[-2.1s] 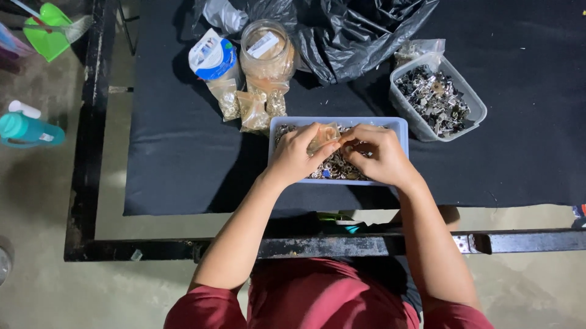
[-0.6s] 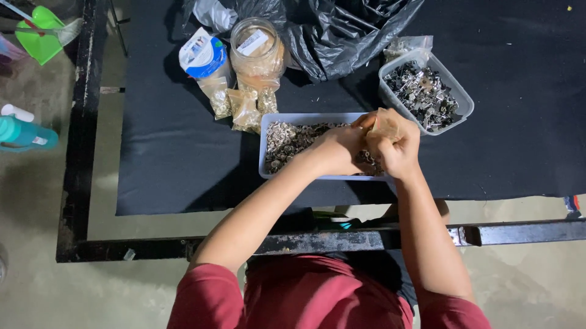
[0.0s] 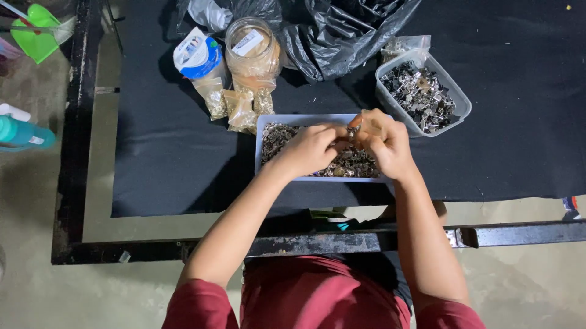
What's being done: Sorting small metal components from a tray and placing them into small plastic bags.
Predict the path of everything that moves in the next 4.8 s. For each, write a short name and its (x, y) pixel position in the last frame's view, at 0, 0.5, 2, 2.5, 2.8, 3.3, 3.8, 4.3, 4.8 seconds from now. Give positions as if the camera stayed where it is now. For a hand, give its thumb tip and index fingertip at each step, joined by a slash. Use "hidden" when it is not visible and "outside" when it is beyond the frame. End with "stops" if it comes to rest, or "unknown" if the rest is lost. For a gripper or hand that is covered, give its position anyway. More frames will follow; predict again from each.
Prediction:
small clear plastic bag of metal parts: (369, 133) (346, 133) (359, 125) (358, 127) (362, 121) (355, 125) (377, 138) (378, 137) (376, 132)
left hand: (343, 143)/(345, 140) (321, 135)/(325, 134) (289, 170)/(287, 169) unknown
right hand: (361, 133)/(351, 124) (341, 147)/(342, 134) (346, 129)/(351, 125) (347, 130)/(353, 127) (349, 129)/(351, 124) (341, 130)/(350, 125) (368, 146)/(388, 139) (365, 147)/(383, 149) (361, 133)/(374, 125)

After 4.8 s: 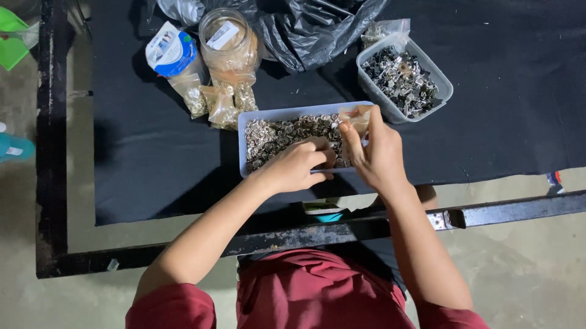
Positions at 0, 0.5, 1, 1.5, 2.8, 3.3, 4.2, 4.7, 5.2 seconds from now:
small clear plastic bag of metal parts: (355, 122) (350, 111) (342, 130) (329, 136) (324, 131) (326, 130) (332, 121) (326, 132) (319, 138)
left hand: (332, 178)/(326, 168) (333, 156)/(327, 148) (323, 151)/(323, 143) (316, 154)/(317, 145) (303, 145)/(297, 145) (299, 142)/(304, 137) (307, 146)/(308, 145) (303, 142)/(304, 142) (300, 138)/(297, 142)
right hand: (340, 125)/(353, 116) (341, 111)/(348, 113) (327, 133)/(338, 127) (325, 159)/(330, 130) (314, 144)/(320, 126) (315, 143)/(320, 125) (314, 132)/(332, 126) (314, 145)/(320, 127) (316, 152)/(322, 135)

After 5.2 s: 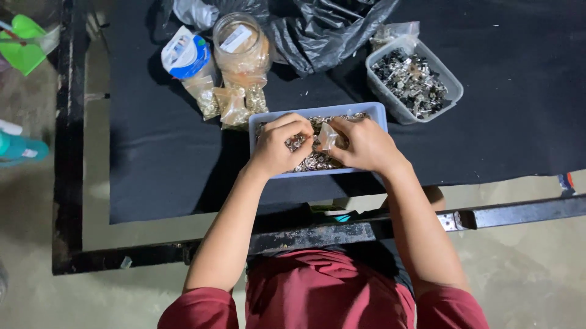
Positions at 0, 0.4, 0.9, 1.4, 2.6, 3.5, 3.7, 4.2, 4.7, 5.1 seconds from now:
small clear plastic bag of metal parts: (330, 138) (343, 128) (326, 142) (336, 129) (349, 115) (340, 123) (333, 132) (335, 131) (335, 130) (339, 126)
left hand: (312, 137)/(309, 140) (310, 135)/(296, 141) (301, 141)/(308, 135) (306, 130)/(314, 125) (343, 160)/(335, 147) (317, 141)/(320, 138) (311, 139)/(315, 133) (309, 141)/(309, 139) (311, 141)/(306, 142) (309, 127)/(317, 121)
right hand: (326, 152)/(333, 135) (334, 137)/(341, 127) (327, 153)/(331, 138) (331, 137)/(334, 132) (334, 123)/(352, 126) (327, 134)/(342, 128) (325, 144)/(337, 136) (329, 144)/(338, 134) (325, 145)/(336, 134) (326, 139)/(335, 132)

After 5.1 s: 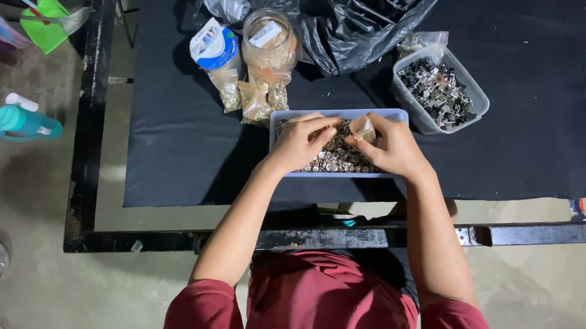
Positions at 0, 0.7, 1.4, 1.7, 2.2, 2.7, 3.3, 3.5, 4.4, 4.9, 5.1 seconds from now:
small clear plastic bag of metal parts: (363, 130) (365, 136) (375, 124) (377, 121) (376, 123) (350, 141) (365, 135) (366, 136) (359, 136) (353, 140) (354, 140)
left hand: (333, 128)/(341, 123) (351, 131)/(366, 113) (367, 166)/(356, 156) (365, 161)/(353, 157) (348, 143)/(354, 140) (334, 139)/(343, 136) (352, 154)/(353, 135) (347, 147)/(353, 136) (338, 132)/(343, 129) (340, 132)/(344, 128) (340, 142)/(350, 132)
right hand: (348, 141)/(358, 135) (348, 146)/(360, 135) (357, 129)/(374, 132) (356, 127)/(373, 131) (355, 128)/(373, 132) (345, 158)/(353, 142) (353, 147)/(354, 137) (355, 141)/(360, 144) (351, 147)/(358, 138) (342, 152)/(353, 135) (344, 150)/(351, 128)

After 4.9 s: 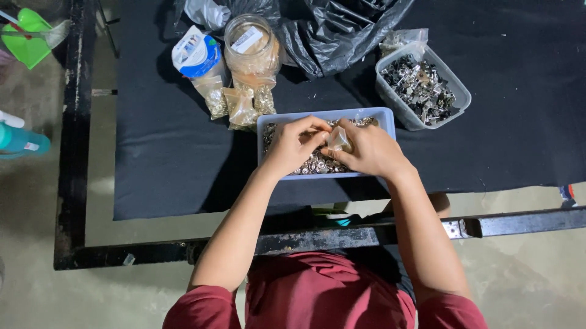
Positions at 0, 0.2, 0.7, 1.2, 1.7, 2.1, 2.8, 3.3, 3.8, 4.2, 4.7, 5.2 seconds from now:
small clear plastic bag of metal parts: (339, 140) (340, 140) (341, 137) (344, 134) (337, 143) (357, 133) (311, 127) (312, 126) (304, 131) stops
left hand: (325, 133)/(328, 129) (326, 143)/(335, 132) (324, 133)/(329, 126) (318, 124)/(325, 115) (330, 139)/(334, 136) (343, 158)/(339, 110) (308, 136)/(318, 130) (321, 134)/(322, 132) (314, 137)/(310, 134) stops
right hand: (329, 152)/(339, 135) (331, 151)/(337, 128) (333, 149)/(339, 125) (333, 147)/(342, 132) (330, 157)/(336, 130) (337, 138)/(342, 133) (346, 141)/(346, 127) (352, 145)/(357, 131) (322, 153)/(319, 136) (329, 141)/(325, 135) (337, 135)/(326, 132) (332, 137)/(327, 132)

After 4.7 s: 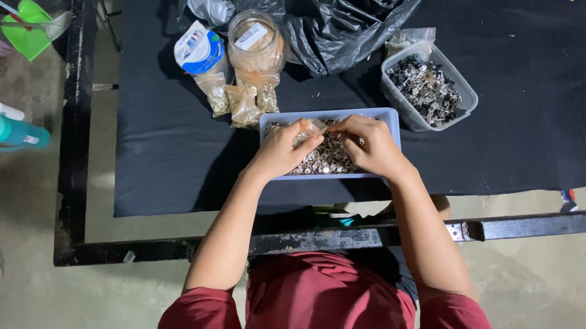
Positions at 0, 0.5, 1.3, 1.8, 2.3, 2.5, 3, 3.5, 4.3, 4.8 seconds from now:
small clear plastic bag of metal parts: (310, 131) (311, 131) (310, 135) (313, 133) (313, 132) (313, 133) (312, 132) (311, 131) (296, 128) (297, 130)
left hand: (319, 140)/(316, 136) (319, 140)/(316, 135) (319, 142)/(314, 138) (319, 144)/(314, 135) (320, 145)/(314, 135) (320, 145)/(314, 135) (319, 143)/(315, 134) (318, 140)/(313, 134) (304, 135)/(302, 128) (306, 136)/(302, 132)
right hand: (341, 136)/(330, 133) (337, 138)/(331, 133) (330, 156)/(326, 132) (328, 153)/(327, 138) (330, 145)/(330, 130) (332, 153)/(330, 136) (333, 141)/(330, 134) (337, 147)/(336, 140) (326, 153)/(321, 144) (320, 161)/(317, 146)

